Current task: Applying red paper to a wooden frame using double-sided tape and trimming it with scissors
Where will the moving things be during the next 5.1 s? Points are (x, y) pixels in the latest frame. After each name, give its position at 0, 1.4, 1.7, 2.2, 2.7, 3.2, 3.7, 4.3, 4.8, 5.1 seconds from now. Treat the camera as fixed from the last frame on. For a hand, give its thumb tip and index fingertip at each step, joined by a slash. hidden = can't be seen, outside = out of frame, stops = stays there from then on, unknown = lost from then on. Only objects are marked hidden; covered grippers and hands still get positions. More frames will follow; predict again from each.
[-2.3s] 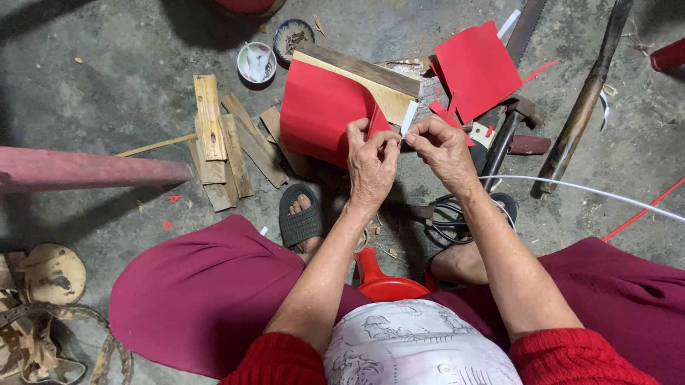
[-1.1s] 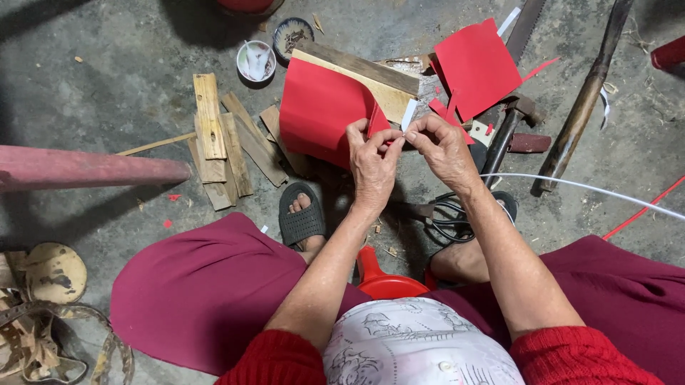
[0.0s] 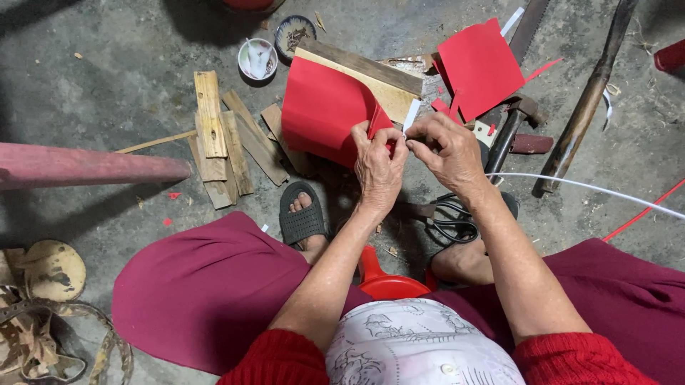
large red paper sheet: (330, 110) (330, 112) (331, 111) (331, 110) (329, 109) (329, 109) (331, 111) (336, 112) (340, 113) (346, 113)
small white tape backing strip: (412, 114) (415, 113) (416, 113) (415, 113) (424, 102) (476, 67) (479, 94) stops
left hand: (400, 139)/(397, 138) (407, 139)/(403, 138) (407, 140)/(402, 137) (405, 141)/(400, 139) (403, 142)/(398, 139) (403, 141)/(398, 138) (399, 143)/(395, 141) (393, 144)/(389, 146) (390, 140)/(398, 124) (389, 138)/(403, 117)
right hand: (407, 142)/(408, 132) (410, 138)/(410, 134) (410, 135)/(408, 134) (416, 124)/(422, 127) (443, 95)/(445, 97) (465, 110)/(468, 101) (404, 132)/(412, 133) (401, 132)/(410, 132) (404, 137)/(403, 137) (411, 150)/(404, 142)

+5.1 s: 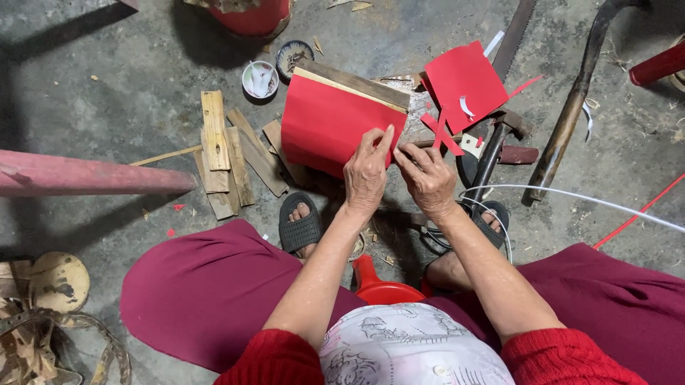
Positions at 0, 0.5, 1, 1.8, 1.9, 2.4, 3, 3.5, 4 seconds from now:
wooden slat cylinder frame: (346, 117) (346, 117) (346, 117) (370, 120) (373, 119) (373, 119) (392, 151) (386, 149) (364, 149)
large red paper sheet: (340, 125) (340, 128) (341, 131) (371, 127) (375, 130) (375, 153) (383, 172) (386, 149) (361, 138)
left hand: (381, 148)/(393, 128) (386, 145)/(398, 126) (373, 138)/(355, 102) (313, 76)/(308, 87) (323, 75)/(304, 100) (290, 135)/(308, 154) (309, 129)/(323, 148) (329, 134)/(334, 142) (309, 133)/(310, 141)
right hand: (401, 158)/(394, 151) (400, 117)/(401, 132) (397, 128)/(400, 133) (428, 68)/(420, 93) (428, 63)/(421, 89) (444, 105)/(439, 128) (448, 153)/(429, 136) (411, 112)/(428, 133) (406, 106)/(410, 118)

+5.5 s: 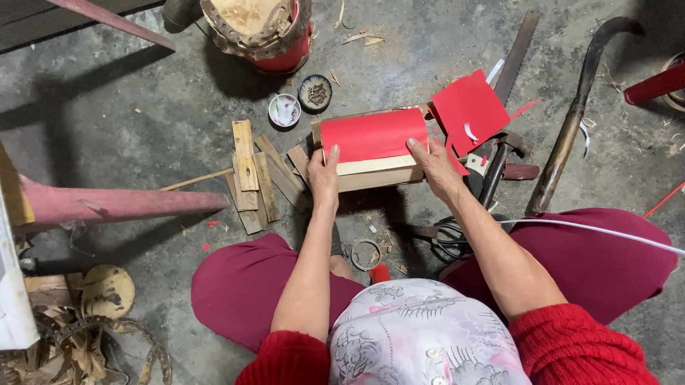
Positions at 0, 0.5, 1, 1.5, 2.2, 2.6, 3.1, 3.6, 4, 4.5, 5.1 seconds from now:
small white tape backing strip: (469, 132) (469, 132) (469, 132) (476, 133) (496, 141) stops
roll of white double-sided tape: (365, 255) (365, 255) (365, 255) (365, 255) (365, 255) (365, 255) (365, 255) (365, 255) (365, 255) (382, 239) (464, 153)
left hand: (338, 145)/(335, 150) (396, 154)/(385, 124) (406, 167)/(386, 125) (399, 156)/(389, 127) (395, 150)/(392, 140) (394, 146)/(390, 142) (393, 145)/(390, 140) (375, 158)/(384, 150) (374, 172)/(385, 158) (389, 175)/(387, 164) (387, 166)/(392, 158)
right hand: (409, 140)/(408, 137) (410, 139)/(411, 138) (463, 152)/(471, 133) (471, 143)/(471, 143) (521, 160)/(533, 156) (498, 156)/(496, 153) (475, 180)/(473, 180) (422, 245)/(428, 242) (388, 268)/(387, 259) (390, 250)/(387, 245) (451, 151)/(438, 154)

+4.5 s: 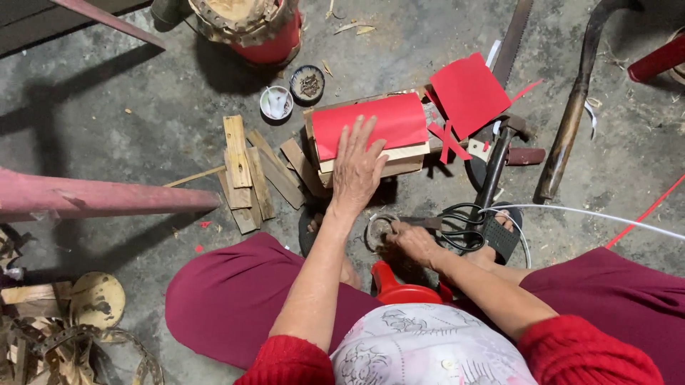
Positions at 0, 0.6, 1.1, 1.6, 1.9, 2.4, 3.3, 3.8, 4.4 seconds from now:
roll of white double-sided tape: (383, 232) (466, 128) (434, 107) (436, 109) (435, 109) (435, 109) (487, 101) (417, 132) (405, 139)
left hand: (386, 155)/(383, 144) (384, 147)/(388, 137) (304, 140)/(301, 125) (308, 139)/(306, 122) (327, 137)/(309, 125) (334, 135)/(307, 105) (390, 148)/(403, 136) (394, 134)/(404, 136) (401, 141)/(400, 153)
right hand: (393, 244)/(389, 240) (451, 130)/(438, 134) (425, 109)/(421, 138) (427, 119)/(419, 122) (425, 113)/(418, 142) (420, 111)/(415, 127) (459, 115)/(448, 107) (397, 149)/(389, 161) (404, 140)/(407, 127)

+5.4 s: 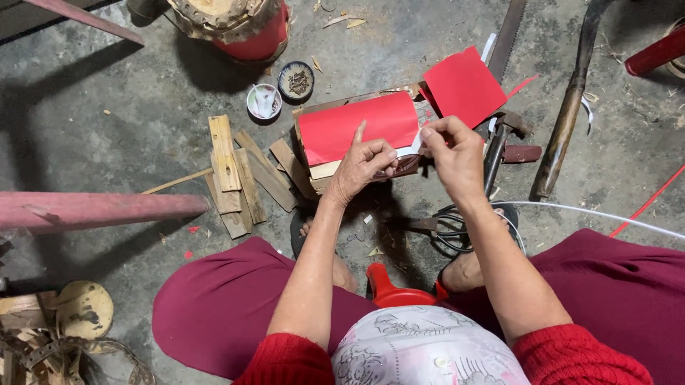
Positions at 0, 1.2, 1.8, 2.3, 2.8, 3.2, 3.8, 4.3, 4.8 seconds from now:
roll of white double-sided tape: (398, 160) (399, 165) (420, 156) (461, 173) (442, 185) (437, 182) stops
left hand: (400, 154)/(398, 165) (398, 142)/(408, 143) (401, 149)/(402, 134) (410, 149)/(403, 125) (402, 136)/(405, 129) (402, 135)/(405, 128) (405, 138)/(410, 129) (406, 140)/(414, 131) (408, 146)/(414, 133)
right hand: (425, 130)/(424, 132) (437, 131)/(421, 130) (442, 131)/(444, 134) (465, 130)/(466, 131) (425, 143)/(427, 148) (419, 140)/(420, 143) (418, 139)/(420, 142) (421, 142)/(422, 145) (425, 139)/(420, 144)

